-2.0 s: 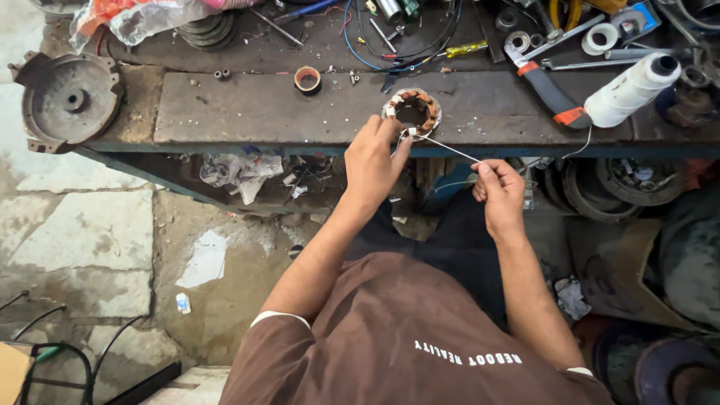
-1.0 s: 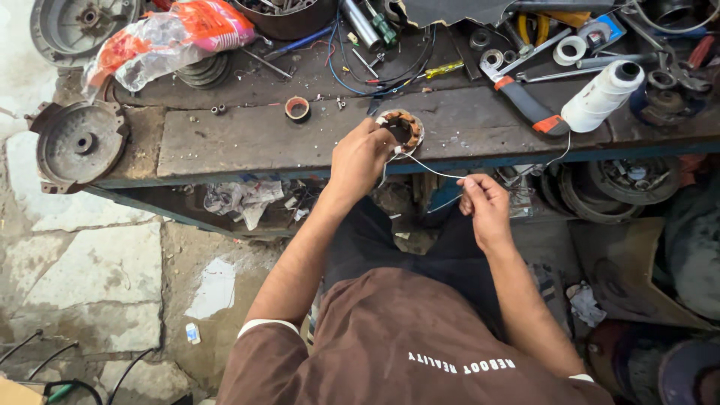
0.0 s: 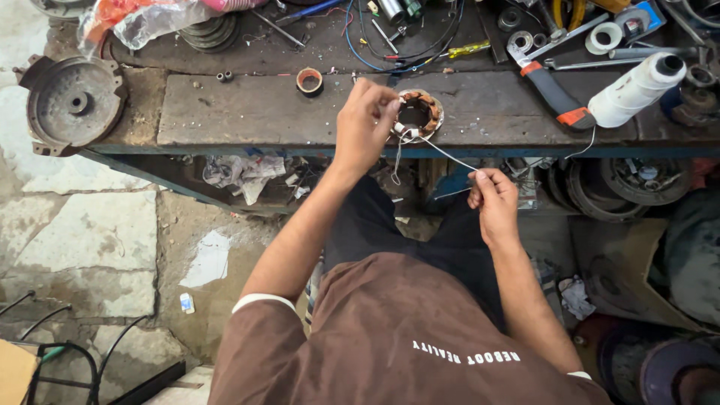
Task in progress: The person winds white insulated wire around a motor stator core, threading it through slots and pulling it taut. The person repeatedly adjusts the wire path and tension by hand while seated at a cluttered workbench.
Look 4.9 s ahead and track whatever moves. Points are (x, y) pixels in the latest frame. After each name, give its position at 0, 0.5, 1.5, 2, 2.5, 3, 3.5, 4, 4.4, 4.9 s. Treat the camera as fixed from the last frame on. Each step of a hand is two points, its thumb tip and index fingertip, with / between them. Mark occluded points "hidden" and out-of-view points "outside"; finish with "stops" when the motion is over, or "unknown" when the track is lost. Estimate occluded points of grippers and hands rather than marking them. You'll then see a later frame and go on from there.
white binding thread: (446, 154) (445, 162) (445, 153) (456, 153) (478, 152) (470, 152) (480, 177) (491, 175) (478, 136) (445, 181)
left hand: (399, 107)/(395, 101) (405, 133)/(410, 127) (439, 105)/(435, 58) (468, 109)/(465, 16) (435, 223)/(463, 114) (362, 205)/(354, 189) (447, 174)/(450, 166) (538, 145)/(549, 110) (513, 222)/(553, 174) (481, 243)/(468, 253)
right hand: (480, 174)/(472, 178) (476, 174)/(469, 178) (475, 176)/(468, 180) (483, 180)/(478, 184) (520, 173)/(515, 175) (556, 189)/(549, 194) (523, 204)/(520, 205) (542, 204)/(537, 205) (541, 202)/(536, 202) (549, 199)/(543, 202)

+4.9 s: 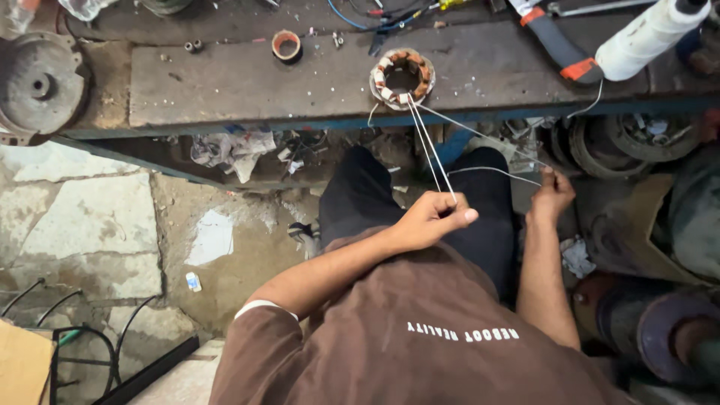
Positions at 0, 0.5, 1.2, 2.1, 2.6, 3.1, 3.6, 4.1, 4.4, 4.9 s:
white binding thread: (439, 152) (515, 163) (466, 187) (442, 128) (452, 141) (449, 145) (462, 143) (464, 151) (483, 157) (483, 158)
left hand: (475, 217)/(462, 228) (496, 86)/(503, 52) (449, 48)/(456, 44) (434, 52)/(442, 47) (442, 124)/(436, 102) (402, 103)/(411, 112) (418, 150)/(414, 135) (426, 169)/(405, 133) (394, 145)/(383, 123) (410, 117)/(408, 112)
right hand: (549, 164)/(543, 168) (575, 200)/(570, 199) (611, 223)/(624, 222) (479, 155)/(478, 181) (486, 165)/(485, 191) (486, 167)/(486, 193) (509, 163)/(506, 190) (515, 176)/(512, 200) (545, 181)/(538, 204) (548, 192)/(540, 213)

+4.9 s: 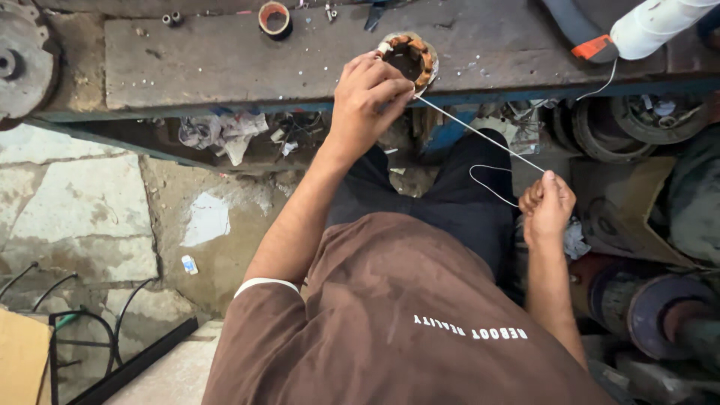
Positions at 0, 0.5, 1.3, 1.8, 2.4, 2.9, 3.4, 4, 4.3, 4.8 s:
white binding thread: (486, 137) (483, 151) (502, 152) (442, 172) (444, 164) (425, 182) (414, 158) (418, 157) (402, 173) (403, 124)
left hand: (410, 93)/(409, 87) (417, 98)/(410, 88) (414, 112)/(408, 84) (413, 110)/(412, 84) (412, 96)/(407, 78) (431, 166)/(420, 136) (392, 145)/(393, 141) (419, 156)/(425, 151) (384, 132)/(386, 112) (342, 95)/(349, 102)
right hand: (552, 173)/(543, 195) (545, 174)/(537, 196) (632, 193)/(606, 218) (518, 214)/(519, 238) (513, 207)/(516, 231) (475, 194)/(479, 220) (466, 181)/(464, 195) (452, 167)/(453, 176) (473, 164)/(471, 176) (483, 166)/(479, 173)

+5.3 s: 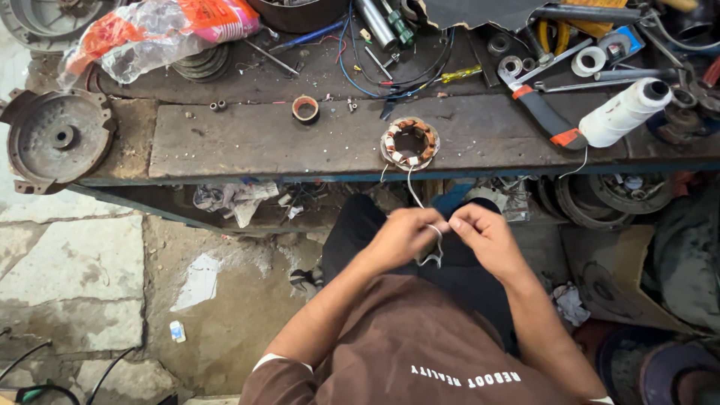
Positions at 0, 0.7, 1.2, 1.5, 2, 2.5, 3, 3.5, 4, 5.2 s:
white binding thread: (431, 228) (435, 238) (395, 233) (385, 229) (385, 231) (417, 234) (374, 206) (432, 221) (417, 266) (403, 232)
left hand: (444, 228)/(442, 220) (453, 236)/(444, 227) (363, 227)/(363, 189) (446, 257)/(442, 224) (362, 199)/(369, 186) (430, 166)/(399, 112) (449, 213)/(444, 187) (434, 225)/(432, 212) (417, 203)/(423, 196) (367, 127)/(358, 137)
right hand: (454, 223)/(451, 227) (453, 230)/(452, 233) (497, 235)/(493, 237) (444, 237)/(442, 240) (480, 237)/(471, 234) (505, 219)/(501, 213) (469, 210)/(464, 202) (467, 196)/(468, 193) (468, 188)/(473, 186) (465, 128)/(470, 124)

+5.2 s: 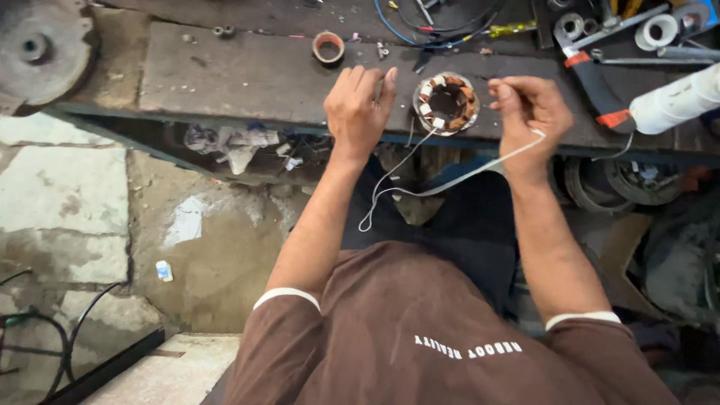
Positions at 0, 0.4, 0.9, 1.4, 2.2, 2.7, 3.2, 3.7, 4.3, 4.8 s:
white binding thread: (411, 192) (410, 167) (409, 169) (394, 162) (431, 97) (419, 159) (452, 141) (507, 199) (506, 198) (475, 184)
thin copper wire needle: hidden (454, 98) (448, 108) hidden hidden (456, 169) (460, 216) hidden hidden hidden
left hand: (388, 66)/(376, 77) (388, 67)/(378, 77) (388, 67)/(378, 77) (391, 67)/(381, 71) (433, 133)/(436, 132) (482, 115)/(505, 88) (622, 74)/(598, 82) (585, 16)/(594, 62) (606, 46)/(596, 62) (544, 68)/(533, 77)
right hand: (500, 82)/(507, 79) (487, 83)/(493, 79) (470, 90)/(475, 83) (441, 106)/(444, 91) (435, 129)/(435, 119) (469, 196)/(462, 193) (481, 225)/(472, 226) (581, 291)/(575, 293) (516, 185)/(525, 179) (497, 230)/(489, 244)

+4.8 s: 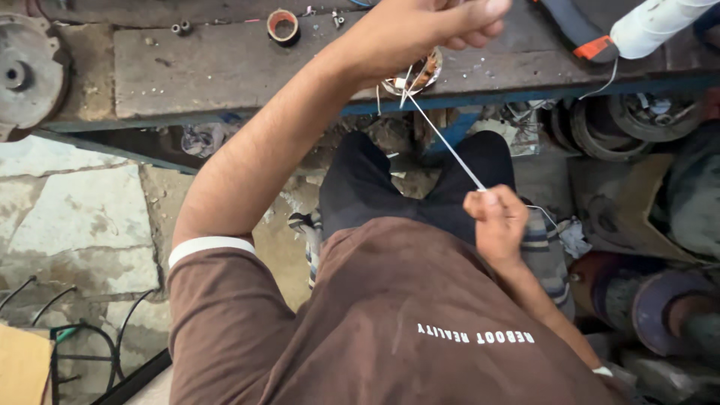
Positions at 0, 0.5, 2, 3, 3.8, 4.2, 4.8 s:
white binding thread: (452, 151) (522, 149) (550, 188) (543, 182) (544, 170) (521, 179) (486, 193)
left hand: (487, 10)/(489, 23) (447, 18)/(450, 38) (418, 41)/(409, 41) (402, 92)/(407, 76) (396, 111)/(403, 67) (399, 101)/(390, 70) (398, 102)/(389, 73)
right hand: (490, 196)/(486, 212) (631, 198)/(618, 217) outside/(715, 247) (718, 241)/(699, 246) (716, 250)/(696, 256) unknown

